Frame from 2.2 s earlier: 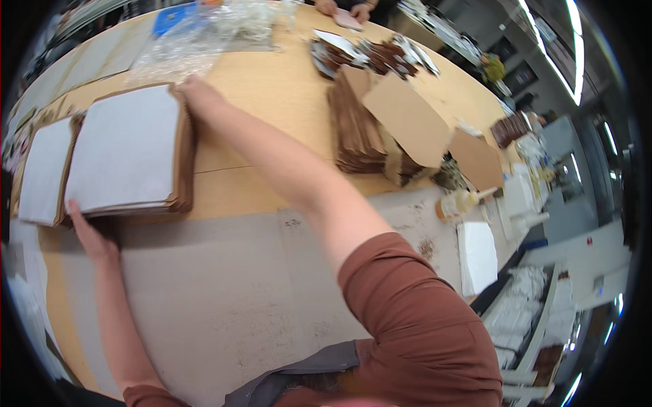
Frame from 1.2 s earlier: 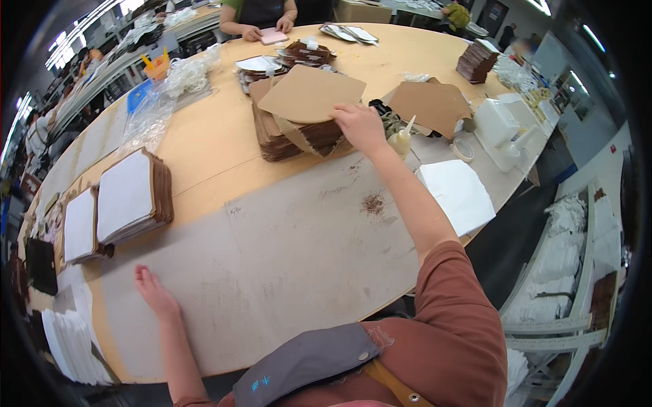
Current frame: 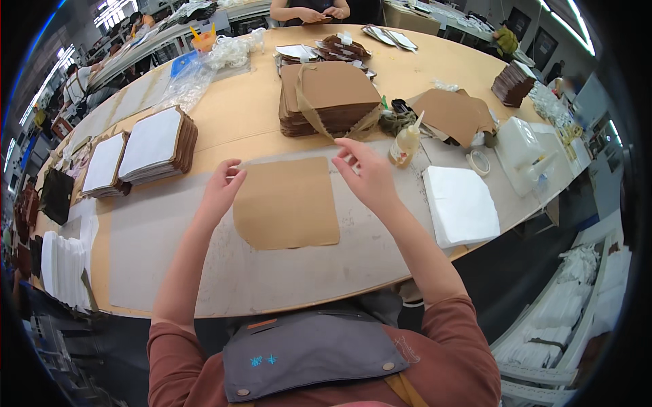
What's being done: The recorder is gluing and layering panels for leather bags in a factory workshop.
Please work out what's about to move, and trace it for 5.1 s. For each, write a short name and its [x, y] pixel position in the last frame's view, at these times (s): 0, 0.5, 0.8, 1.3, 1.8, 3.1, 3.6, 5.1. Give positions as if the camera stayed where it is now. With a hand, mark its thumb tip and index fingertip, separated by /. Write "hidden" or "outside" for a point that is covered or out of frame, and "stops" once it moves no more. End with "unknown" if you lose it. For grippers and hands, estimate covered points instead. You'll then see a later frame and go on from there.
batch of brown leather panels: [330, 89] [330, 89] [330, 89] [328, 91] [325, 88] [322, 88] [241, 112] [201, 265]
tan fabric tie strip: [312, 115] [309, 100] [343, 92] [333, 83] [333, 83] [333, 83] [322, 117] [309, 152]
left hand: [244, 173]/[237, 162] [276, 123]/[277, 119] [284, 122]/[283, 119] [284, 116]/[282, 116] [286, 116]/[282, 116] [299, 86]/[301, 86] [201, 90]/[205, 94] [160, 297]/[159, 282]
right hand: [334, 164]/[340, 143] [329, 116]/[335, 114] [367, 104]/[375, 93] [303, 123]/[301, 95] [300, 114]/[299, 94] [317, 117]/[332, 86] [345, 119]/[348, 111] [246, 260]/[247, 257]

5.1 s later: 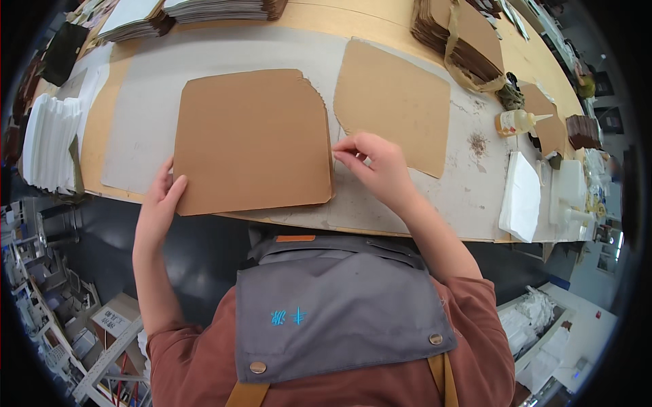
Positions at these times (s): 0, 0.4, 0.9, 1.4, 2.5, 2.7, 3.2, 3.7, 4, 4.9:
left hand: [183, 177]/[183, 154] [281, 205]/[277, 186] [297, 208]/[298, 188] [270, 173]/[268, 160] [289, 191]/[291, 183] [283, 184]/[283, 178] [285, 186]/[278, 183] [284, 182]/[284, 175] [287, 181]/[282, 178] [284, 181]/[272, 180]
right hand: [341, 156]/[341, 153] [427, 390]/[359, 391] [346, 195]/[339, 184] [338, 198]/[331, 183] [339, 196]/[334, 174] [331, 191]/[326, 166] [323, 185]/[316, 160] [323, 186]/[323, 169] stops

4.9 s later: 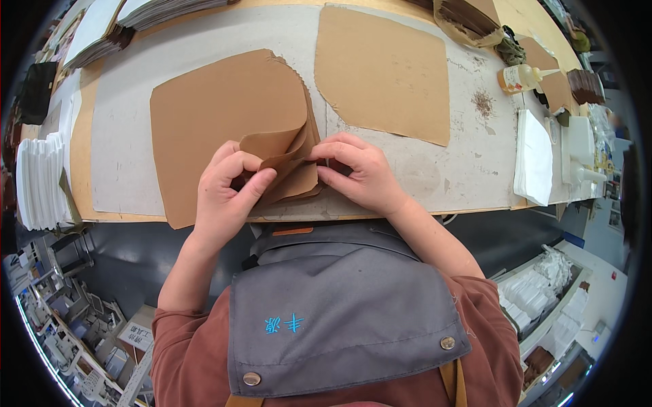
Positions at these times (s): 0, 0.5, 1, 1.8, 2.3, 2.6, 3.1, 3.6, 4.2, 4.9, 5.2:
left hand: [272, 175]/[259, 176] [272, 180]/[271, 155] [274, 182]/[283, 167] [270, 183]/[264, 181] [265, 175]/[258, 160] [277, 192]/[284, 183] [275, 189]/[267, 185] [268, 187]/[286, 176] [273, 187]/[269, 182] [267, 177]/[269, 146] [262, 181]/[274, 166]
right hand: [318, 172]/[310, 159] [319, 173]/[308, 160] [318, 173]/[307, 160] [316, 173]/[313, 145] [320, 173]/[308, 160] [319, 171]/[308, 158] [319, 170]/[318, 154] [320, 171]/[316, 159] [319, 169]/[317, 150] [320, 171]/[319, 162] [322, 175]/[320, 167]

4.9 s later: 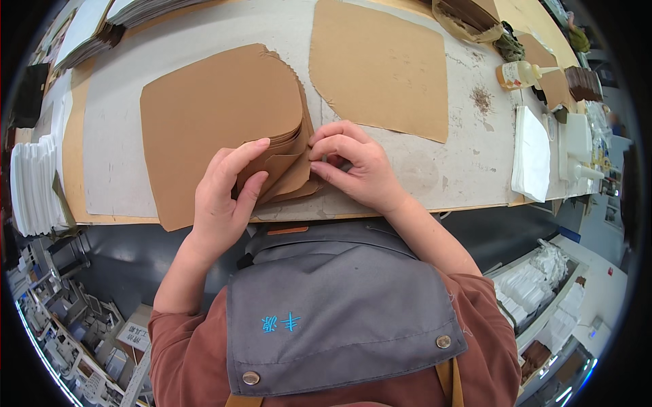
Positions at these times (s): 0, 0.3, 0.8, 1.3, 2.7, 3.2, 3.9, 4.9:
left hand: [260, 176]/[262, 145] [255, 180]/[267, 165] [268, 188]/[274, 176] [261, 186]/[280, 173] [264, 179]/[268, 168] [271, 187]/[269, 180] [258, 188]/[284, 178] [268, 183]/[266, 176]
right hand: [315, 169]/[314, 160] [317, 173]/[315, 164] [314, 172]/[313, 163] [312, 172]/[311, 162] [311, 173]/[311, 165] [312, 166]/[313, 155] [347, 254]/[331, 228] [340, 170]/[330, 161]

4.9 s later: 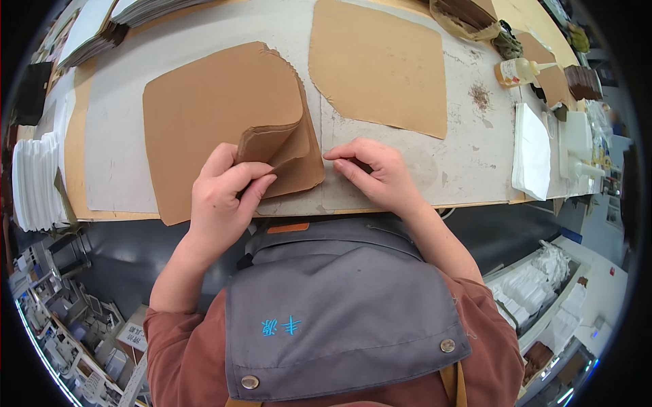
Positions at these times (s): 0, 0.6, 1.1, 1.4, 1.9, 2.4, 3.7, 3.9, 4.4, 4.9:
left hand: [268, 179]/[266, 171] [268, 176]/[261, 174] [270, 177]/[259, 176] [272, 181]/[261, 177] [267, 189]/[282, 173] [270, 189]/[276, 171] [258, 181]/[276, 169] [256, 186]/[268, 175] [259, 182]/[255, 179] [259, 182]/[251, 180]
right hand: [339, 166]/[330, 157] [336, 165]/[330, 159] [309, 166]/[311, 151] [309, 165]/[312, 154] [326, 148]/[325, 141] [340, 152]/[339, 147] [314, 168]/[308, 158] [306, 167]/[303, 158] stops

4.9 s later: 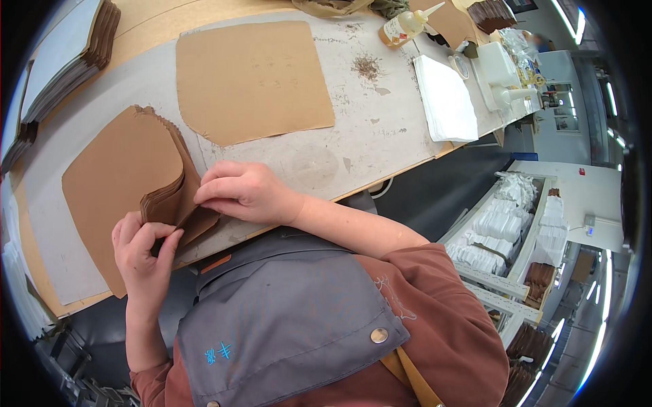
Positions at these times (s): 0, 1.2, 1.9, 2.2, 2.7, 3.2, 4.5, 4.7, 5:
left hand: [174, 235]/[166, 236] [186, 242]/[175, 230] [178, 234]/[181, 224] [189, 241]/[180, 223] [182, 235]/[179, 226] [171, 233]/[169, 228] [185, 244]/[177, 218] [185, 247]/[175, 218] [182, 241]/[183, 224]
right hand: [208, 206]/[202, 201] [216, 204]/[209, 202] [215, 208]/[211, 202] [214, 209]/[211, 202] [212, 208]/[210, 202] [215, 212]/[211, 207] [222, 209]/[209, 206] stops

